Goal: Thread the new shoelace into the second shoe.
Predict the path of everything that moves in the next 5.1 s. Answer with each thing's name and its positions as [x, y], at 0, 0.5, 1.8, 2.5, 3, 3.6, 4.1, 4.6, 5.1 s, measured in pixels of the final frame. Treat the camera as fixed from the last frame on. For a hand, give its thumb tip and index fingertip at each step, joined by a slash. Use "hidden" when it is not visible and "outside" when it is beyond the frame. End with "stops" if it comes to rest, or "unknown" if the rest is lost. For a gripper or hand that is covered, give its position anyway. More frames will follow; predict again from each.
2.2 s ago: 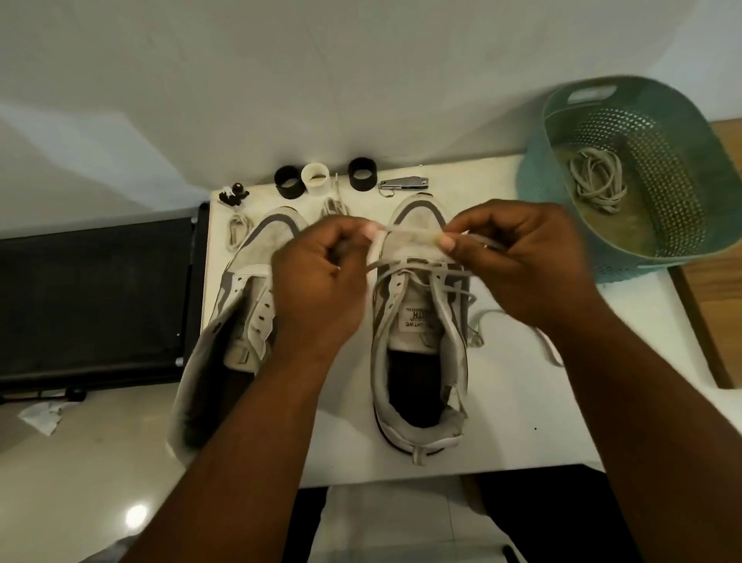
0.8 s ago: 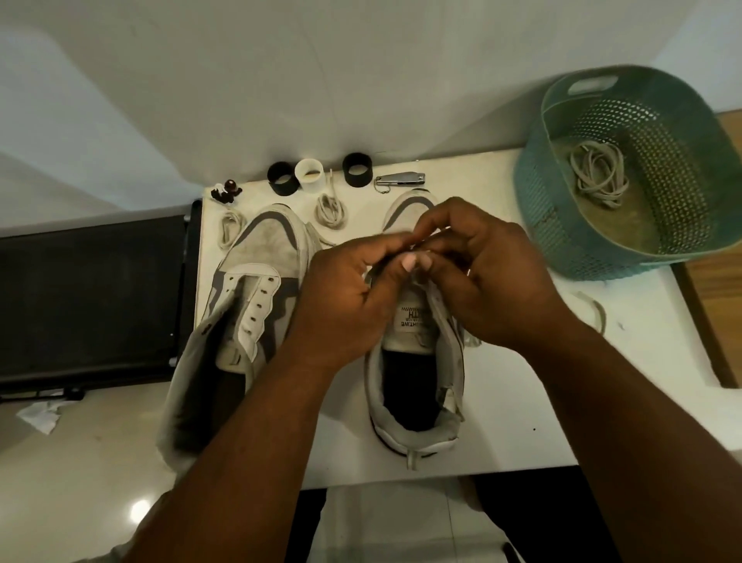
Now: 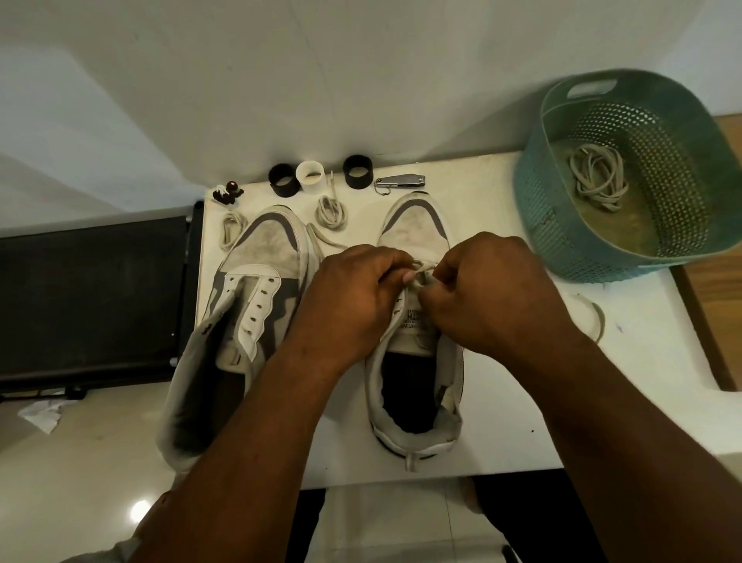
flat light grey shoelace: [420, 272] [419, 266] [426, 271] [449, 257] [439, 265] [427, 276] [448, 256] [444, 253] [435, 259]
left hand: [409, 268]/[414, 262] [400, 250]/[401, 253] [420, 289]/[395, 233] [410, 287]/[351, 196] [406, 285]/[355, 204] [410, 285]/[367, 213] [401, 281]/[364, 216] [428, 274]/[413, 260] [411, 241]/[411, 272]
right hand: [417, 278]/[437, 288] [437, 270]/[426, 276] [458, 234]/[453, 246] [529, 181]/[525, 206] [492, 195]/[506, 231] [424, 276]/[468, 188] [520, 180]/[521, 174] [454, 247]/[452, 155] [467, 225]/[437, 204]

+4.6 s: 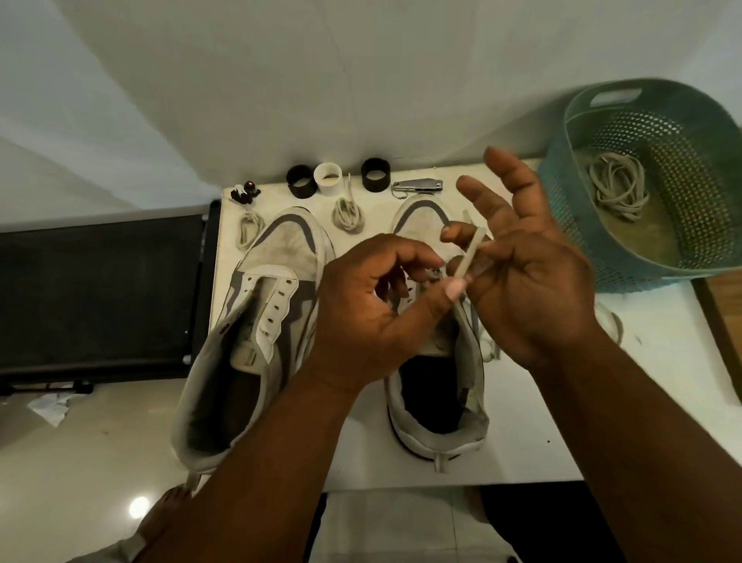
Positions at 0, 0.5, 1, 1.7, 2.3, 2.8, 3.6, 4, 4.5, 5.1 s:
flat light grey shoelace: [468, 258] [457, 264] [478, 267] [410, 280] [444, 278] [429, 270] [426, 268] [427, 266] [433, 277] [421, 270]
left hand: [452, 278]/[437, 264] [434, 245]/[432, 276] [421, 246]/[405, 257] [394, 281]/[406, 275] [401, 280]/[413, 268] [391, 266]/[409, 279] [413, 291]/[409, 276] [411, 283]/[415, 275] [403, 261]/[389, 262] [392, 248]/[398, 260]
right hand: [478, 252]/[479, 160] [490, 231]/[460, 209] [549, 174]/[558, 189] [413, 280]/[411, 281] [427, 277]/[427, 276] [411, 293]/[415, 292] [416, 279]/[415, 278] [413, 280]/[414, 275] [414, 295]/[449, 212] [419, 299]/[456, 205]

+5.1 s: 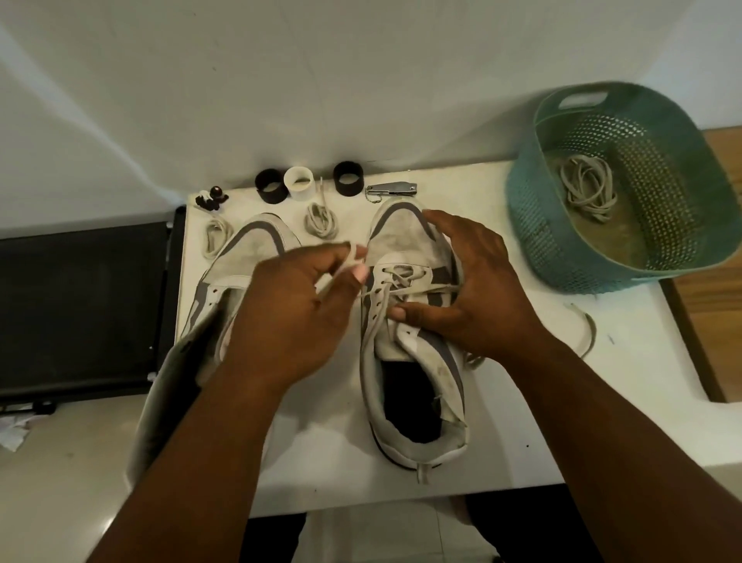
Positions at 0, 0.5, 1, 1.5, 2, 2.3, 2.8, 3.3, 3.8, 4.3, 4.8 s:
flat light grey shoelace: [394, 279] [345, 293] [359, 290] [358, 277] [374, 272] [370, 258] [403, 260] [403, 282] [402, 293] [404, 296] [398, 295]
left hand: [362, 256]/[370, 268] [210, 190]/[256, 227] [327, 241]/[334, 252] [350, 228]/[386, 225] [364, 224]/[391, 226] [302, 242]/[282, 249] [383, 260]/[385, 249] [392, 278]/[398, 265] [399, 295]/[401, 293] [407, 301]/[407, 304] [408, 295]/[407, 298]
right hand: [393, 308]/[429, 209] [397, 323]/[408, 245] [404, 299]/[409, 249] [361, 303]/[391, 259] [366, 297]/[394, 202] [410, 245]/[414, 243] [416, 252]/[415, 245] [403, 263]/[400, 258] [425, 337]/[430, 320] [434, 296]/[417, 300] [430, 290]/[417, 313]

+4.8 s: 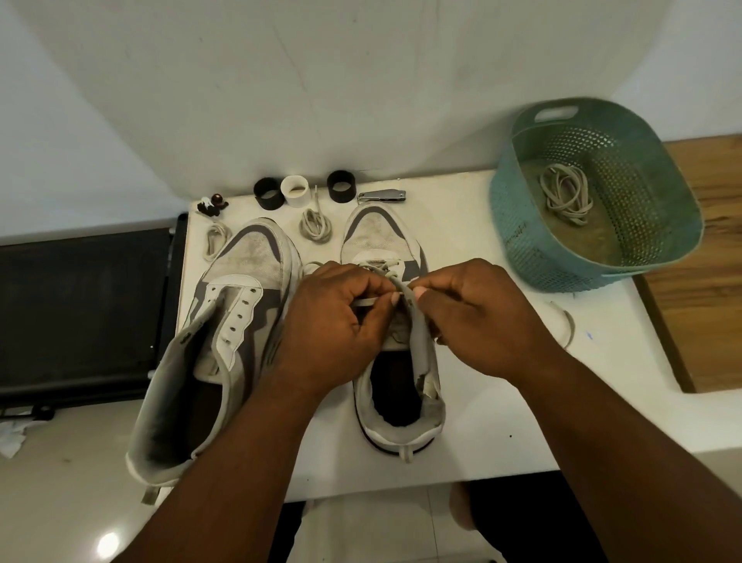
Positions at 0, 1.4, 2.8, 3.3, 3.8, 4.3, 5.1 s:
flat light grey shoelace: [383, 291] [407, 283] [415, 244] [384, 252] [393, 237] [375, 273] [376, 295]
left hand: [392, 292]/[391, 295] [376, 303]/[334, 219] [404, 279]/[401, 258] [356, 254]/[365, 264] [331, 246]/[337, 224] [363, 267]/[342, 217] [365, 312]/[362, 307]
right hand: [411, 285]/[401, 308] [426, 264]/[443, 285] [418, 244]/[382, 218] [402, 256]/[370, 209] [466, 208]/[441, 244] [368, 273]/[356, 262] [379, 319]/[375, 320]

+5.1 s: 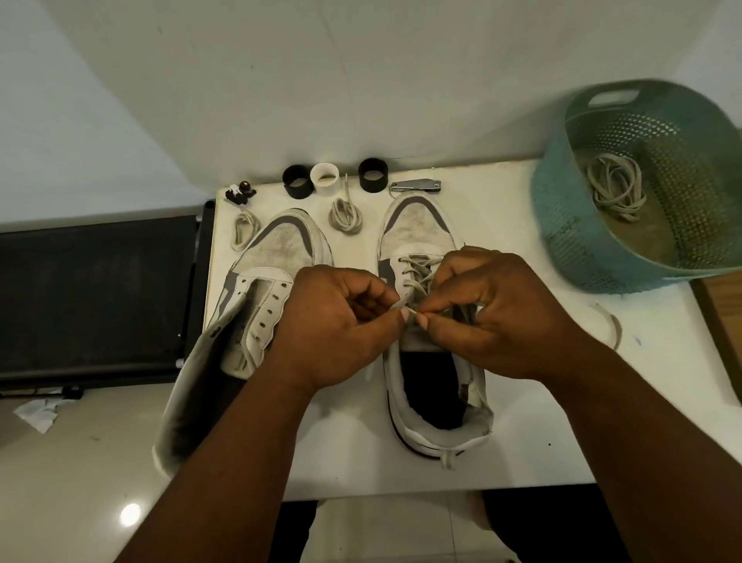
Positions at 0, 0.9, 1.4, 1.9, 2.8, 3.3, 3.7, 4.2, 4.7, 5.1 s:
grey and white sneaker: [431, 331] [429, 319] [434, 315] [435, 313] [440, 317] stops
flat light grey shoelace: [417, 293] [432, 285] [407, 289] [413, 278] [447, 229] [420, 219] [431, 233] [450, 240] [446, 225] [426, 265]
left hand: [405, 309]/[402, 304] [405, 287]/[386, 300] [369, 229]/[361, 260] [387, 293]/[358, 321] [410, 230]/[415, 227] [360, 216]/[361, 208] [397, 224]/[399, 215] [427, 243]/[430, 227] [368, 242]/[377, 275] [411, 259]/[406, 244]
right hand: [420, 317]/[415, 318] [430, 306]/[450, 205] [433, 307]/[449, 210] [429, 298]/[440, 234] [492, 239]/[493, 237] [491, 230]/[489, 227] [474, 235]/[472, 231] [468, 238]/[470, 227] [569, 177]/[555, 161] [443, 261]/[434, 260]

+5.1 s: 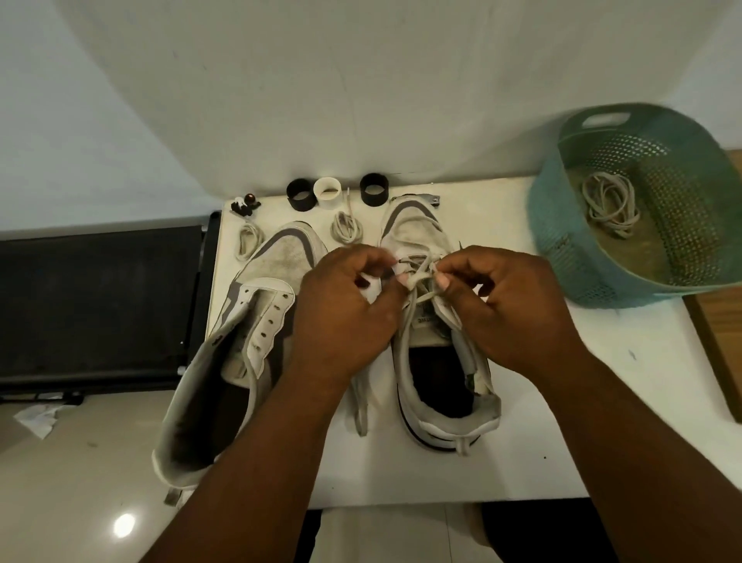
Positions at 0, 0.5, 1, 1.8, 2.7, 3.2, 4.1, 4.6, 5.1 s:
flat light grey shoelace: [422, 277] [426, 275] [421, 281] [415, 285] [396, 285] [390, 278] [385, 279] [390, 281] [374, 306]
left hand: [407, 271]/[403, 257] [429, 292]/[423, 257] [385, 285]/[403, 270] [396, 287]/[393, 320] [313, 231]/[333, 242] [318, 211]/[337, 253] [254, 205]/[281, 243] [309, 214]/[308, 218] [395, 237]/[384, 269]
right hand: [439, 274]/[429, 272] [433, 266]/[424, 267] [436, 276]/[430, 279] [426, 300]/[420, 305] [418, 304]/[426, 261] [412, 317]/[432, 226] [430, 321]/[439, 228] [421, 315]/[435, 238] [375, 301]/[375, 287]

